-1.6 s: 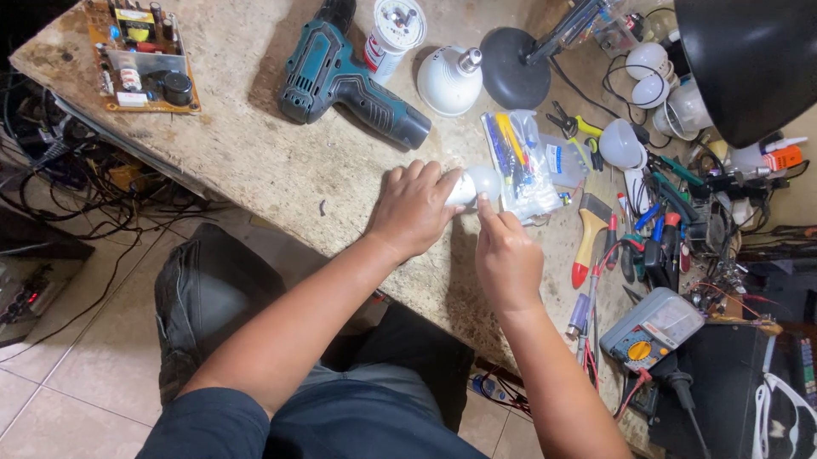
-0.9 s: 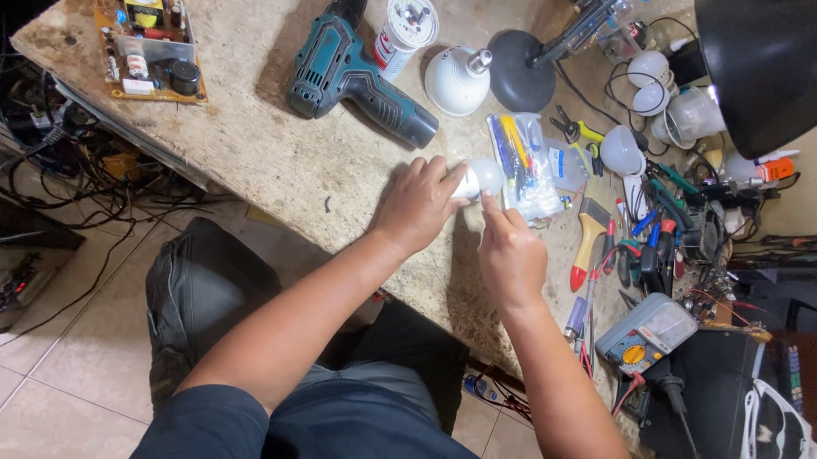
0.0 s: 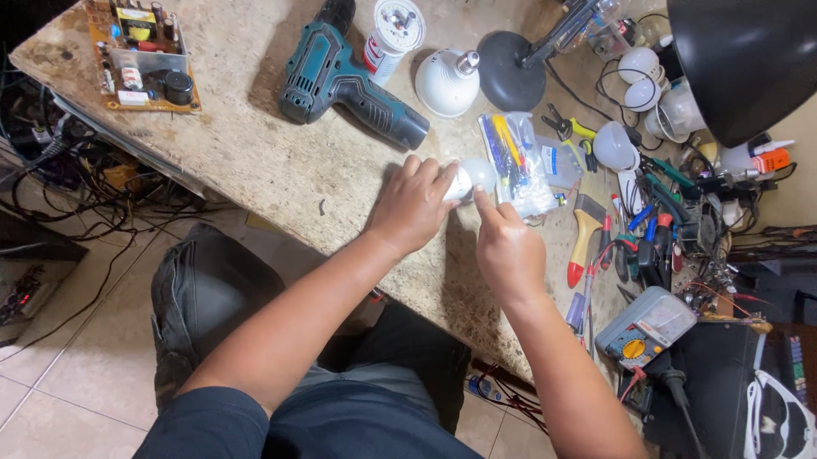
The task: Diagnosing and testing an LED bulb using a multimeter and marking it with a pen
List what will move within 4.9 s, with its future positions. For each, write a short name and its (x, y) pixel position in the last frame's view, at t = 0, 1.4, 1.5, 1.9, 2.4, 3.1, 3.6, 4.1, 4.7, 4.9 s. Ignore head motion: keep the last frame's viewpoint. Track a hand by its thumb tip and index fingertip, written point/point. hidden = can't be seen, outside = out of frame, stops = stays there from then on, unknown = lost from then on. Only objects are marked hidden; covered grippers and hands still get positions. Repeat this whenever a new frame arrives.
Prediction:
white LED bulb body: (457, 184) (459, 185) (460, 185) (462, 197) (462, 196) (464, 199) (463, 200) (462, 190) (457, 182) (456, 179)
frosted bulb dome: (479, 176) (480, 180) (481, 180) (485, 192) (484, 190) (486, 192) (485, 193) (483, 183) (478, 172) (477, 171)
left hand: (454, 204)/(456, 164) (454, 208)/(462, 167) (453, 209)/(462, 167) (459, 219)/(464, 182) (460, 217)/(463, 179) (458, 218)/(467, 178) (458, 218)/(470, 180) (458, 211)/(467, 169) (454, 202)/(459, 161) (454, 199)/(457, 158)
right hand: (490, 217)/(476, 189) (491, 229)/(477, 189) (486, 226)/(476, 190) (488, 227)/(481, 207) (488, 226)/(481, 206) (481, 232)/(480, 208) (486, 234)/(483, 211) (485, 225)/(480, 201) (480, 214)/(475, 186) (483, 210)/(476, 185)

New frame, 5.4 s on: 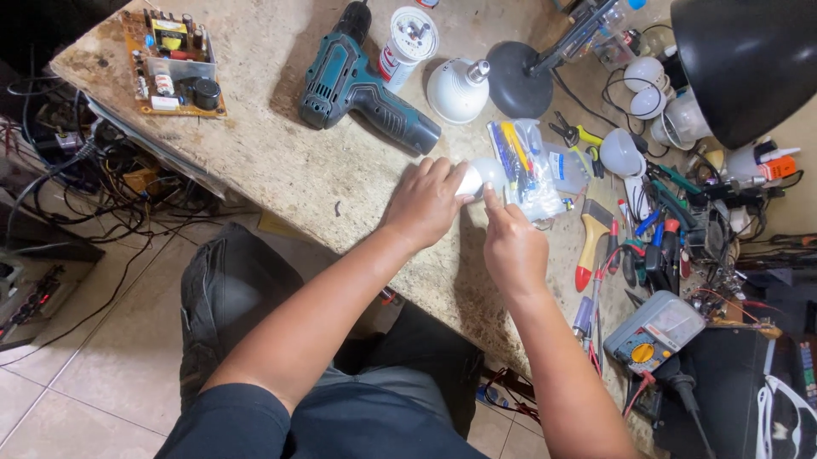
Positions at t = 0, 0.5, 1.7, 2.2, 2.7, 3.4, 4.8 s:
white LED bulb body: (467, 182) (467, 199) (466, 186) (465, 181) (463, 182) (465, 242) (469, 232)
frosted bulb dome: (489, 176) (491, 193) (488, 180) (487, 174) (484, 177) (480, 248) (569, 252)
flat metal pry tool: hidden hidden hidden hidden (520, 248) (525, 269) (525, 269)
left hand: (468, 199)/(466, 164) (468, 219)/(473, 182) (468, 205)/(470, 167) (464, 204)/(468, 163) (463, 201)/(463, 163) (458, 266)/(469, 227) (490, 268)/(487, 217)
right hand: (493, 212)/(485, 188) (499, 227)/(490, 203) (497, 224)/(487, 200) (494, 216)/(485, 190) (507, 229)/(499, 205) (463, 267)/(486, 223) (542, 254)/(588, 238)

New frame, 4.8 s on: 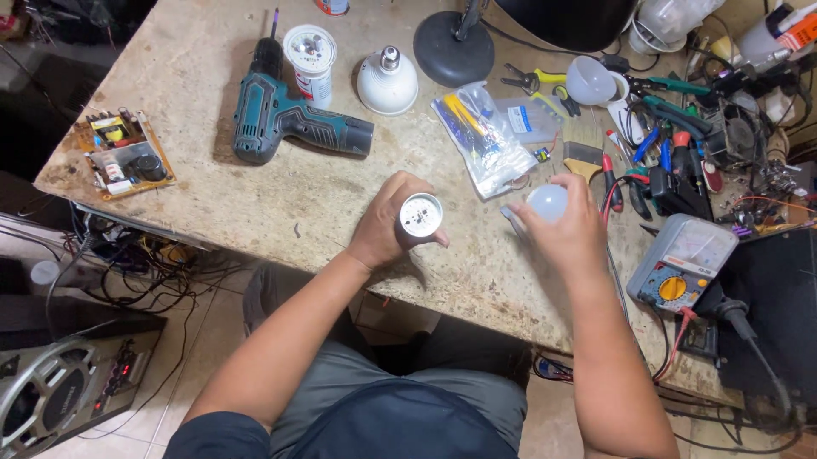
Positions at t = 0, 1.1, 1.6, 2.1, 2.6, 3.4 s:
white LED bulb body: (420, 215) (415, 207) (416, 217) (418, 196) (424, 202) (426, 204)
left hand: (451, 245)/(434, 196) (449, 235)/(433, 181) (447, 244)/(435, 182) (436, 213)/(421, 178) (443, 222)/(433, 176) (442, 223)/(431, 178)
right hand: (509, 215)/(555, 184) (456, 230)/(458, 213) (427, 237)/(425, 205) (574, 270)/(584, 253) (629, 362)/(631, 349) (677, 401)/(678, 402)

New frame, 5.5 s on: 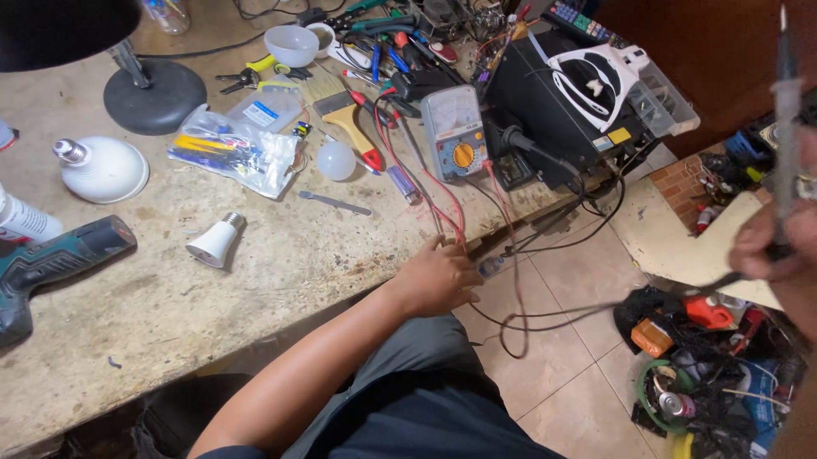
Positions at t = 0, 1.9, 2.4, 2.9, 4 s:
black digital multimeter with leads: (426, 83) hidden hidden hidden outside
right hand: (762, 233)/(741, 164) (505, 223)/(505, 236) (552, 201)/(548, 220) (264, 370)/(264, 390) outside

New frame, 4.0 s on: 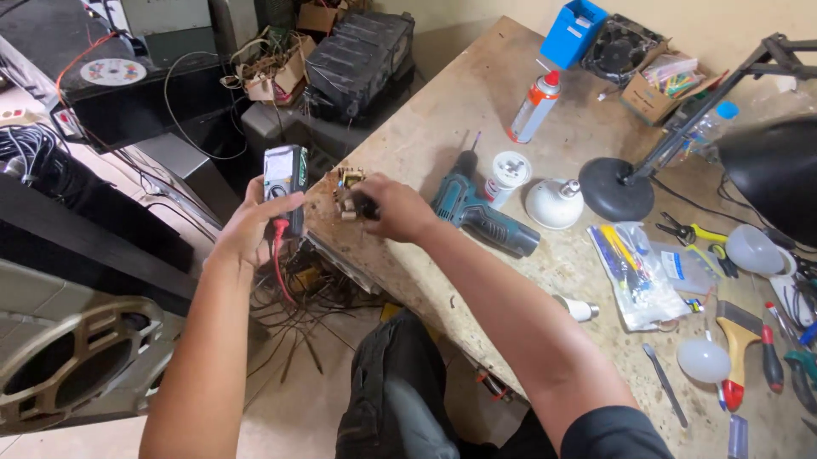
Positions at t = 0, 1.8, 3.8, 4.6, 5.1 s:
black digital multimeter with leads: (283, 189) hidden hidden (374, 205) (374, 205)
power supply circuit board: (354, 195) hidden hidden (463, 152) (463, 152)
gray test probe with black lead: hidden hidden hidden outside (670, 425)
gray test probe with red lead: hidden hidden hidden outside (547, 352)
left hand: (305, 198)/(281, 182) (505, 252)/(506, 231) outside outside (568, 337)/(575, 324)
right hand: (367, 226)/(359, 190) outside outside outside (661, 422)/(648, 398)

